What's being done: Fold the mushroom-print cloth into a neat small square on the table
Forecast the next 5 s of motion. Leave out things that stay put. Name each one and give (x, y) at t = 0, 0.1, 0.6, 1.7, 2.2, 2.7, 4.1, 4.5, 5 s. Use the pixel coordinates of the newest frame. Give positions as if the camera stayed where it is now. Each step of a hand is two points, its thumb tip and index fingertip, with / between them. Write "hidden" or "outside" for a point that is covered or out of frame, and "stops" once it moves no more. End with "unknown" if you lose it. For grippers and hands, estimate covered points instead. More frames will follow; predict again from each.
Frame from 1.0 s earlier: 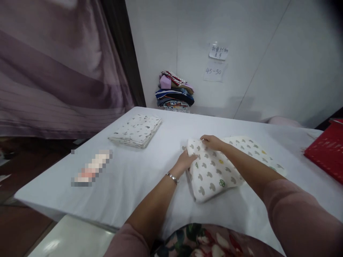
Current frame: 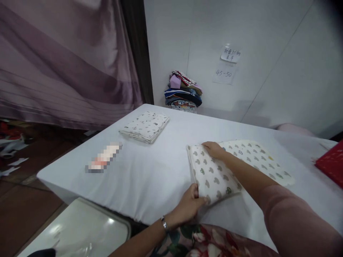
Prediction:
right hand: (205, 146)/(201, 145) (204, 147)/(200, 145) (202, 147)/(199, 146) (215, 142)/(216, 141) (215, 140)/(217, 142) (218, 144)/(215, 144) (217, 143)/(214, 143) (219, 143)/(216, 141) (238, 144)/(238, 139)

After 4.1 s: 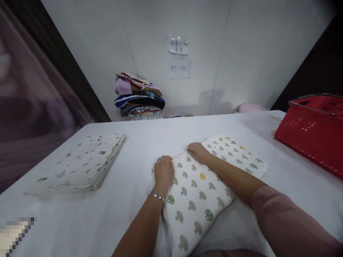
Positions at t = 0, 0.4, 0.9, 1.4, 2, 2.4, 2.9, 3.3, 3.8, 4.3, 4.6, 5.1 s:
white mushroom-print cloth: (208, 177) (207, 177) (206, 176) (206, 175) (204, 175) (205, 175) (205, 172) (206, 174) (212, 174) (220, 180) (221, 185) (219, 183)
left hand: (169, 162)/(172, 162) (187, 169)/(182, 159) (187, 169)/(182, 159) (187, 169)/(181, 158) (187, 168)/(181, 158) (187, 168)/(182, 158) (183, 165)/(179, 155) (187, 172)/(182, 161) (190, 175)/(187, 164) (157, 172)/(155, 167) (160, 176)/(160, 181) (161, 174)/(159, 173)
right hand: (189, 152)/(187, 152) (191, 151)/(188, 150) (211, 143)/(210, 137) (219, 142)/(219, 137) (237, 151)/(237, 145) (260, 160)/(260, 155) (266, 160)/(265, 159) (259, 155)/(266, 150) (261, 160)/(264, 150) (217, 203)/(209, 190) (191, 249)/(182, 222) (191, 256)/(180, 234)

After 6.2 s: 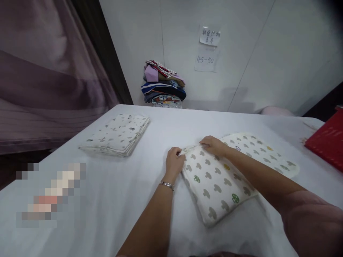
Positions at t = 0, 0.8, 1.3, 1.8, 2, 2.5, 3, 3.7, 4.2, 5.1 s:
right hand: (206, 148)/(199, 145) (201, 149)/(200, 150) (200, 149)/(199, 153) (200, 149)/(199, 153) (200, 150)/(199, 153) (201, 150)/(200, 153) (202, 150)/(200, 153) (201, 149)/(198, 150) (201, 151)/(197, 150) (198, 150)/(196, 152)

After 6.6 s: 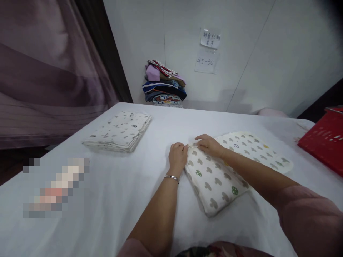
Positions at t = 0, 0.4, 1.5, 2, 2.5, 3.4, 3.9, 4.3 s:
left hand: (187, 146)/(188, 151) (186, 149)/(189, 151) (187, 146)/(185, 147) (183, 148)/(185, 146) (185, 149)/(189, 146) (184, 148)/(188, 147) (186, 149)/(186, 144) (185, 154)/(193, 148)
right hand: (199, 146)/(196, 147) (199, 148)/(195, 148) (195, 146)/(191, 145) (197, 145)/(194, 141) (215, 142)/(210, 137) (215, 141)/(214, 141) stops

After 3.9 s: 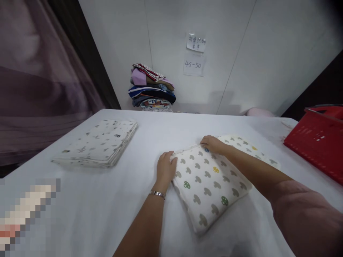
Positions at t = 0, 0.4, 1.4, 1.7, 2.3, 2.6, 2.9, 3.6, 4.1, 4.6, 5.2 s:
left hand: (174, 158)/(175, 153) (173, 164)/(181, 157) (173, 164)/(181, 159) (175, 160)/(177, 154) (173, 155)/(173, 153) (172, 157)/(173, 154) (172, 156)/(172, 153) (173, 155)/(171, 154) (173, 155)/(172, 154) (173, 155)/(171, 153) (173, 154)/(169, 151)
right hand: (204, 145)/(201, 146) (204, 145)/(202, 146) (204, 146)/(201, 145) (203, 145)/(201, 145) (201, 144)/(199, 145) (201, 144)/(199, 144) (202, 145)/(201, 141) (215, 137)/(214, 130) (225, 137)/(225, 133) (235, 144)/(234, 138) (244, 142)/(245, 138)

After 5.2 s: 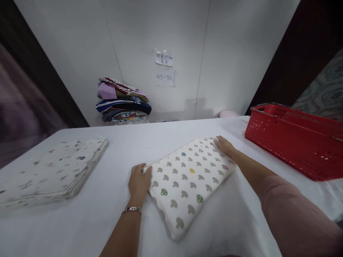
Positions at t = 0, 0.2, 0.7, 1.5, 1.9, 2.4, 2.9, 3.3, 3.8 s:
white mushroom-print cloth: (195, 171) (196, 171) (200, 181) (212, 185) (209, 186) (209, 185) (205, 185) (199, 185) (198, 183)
left hand: (149, 167)/(146, 164) (149, 167)/(143, 163) (152, 165)/(148, 162) (154, 193)/(141, 176) (148, 191)/(136, 182) (161, 178)/(154, 169) (167, 180)/(160, 169) (166, 180)/(160, 170) (166, 170)/(159, 161)
right hand: (215, 142)/(216, 138) (225, 148)/(227, 147) (243, 173)/(246, 175) (194, 203)/(188, 186) (190, 209)/(184, 192) (191, 209)/(185, 192) (194, 203)/(187, 185) (217, 158)/(217, 151) (217, 158)/(217, 151)

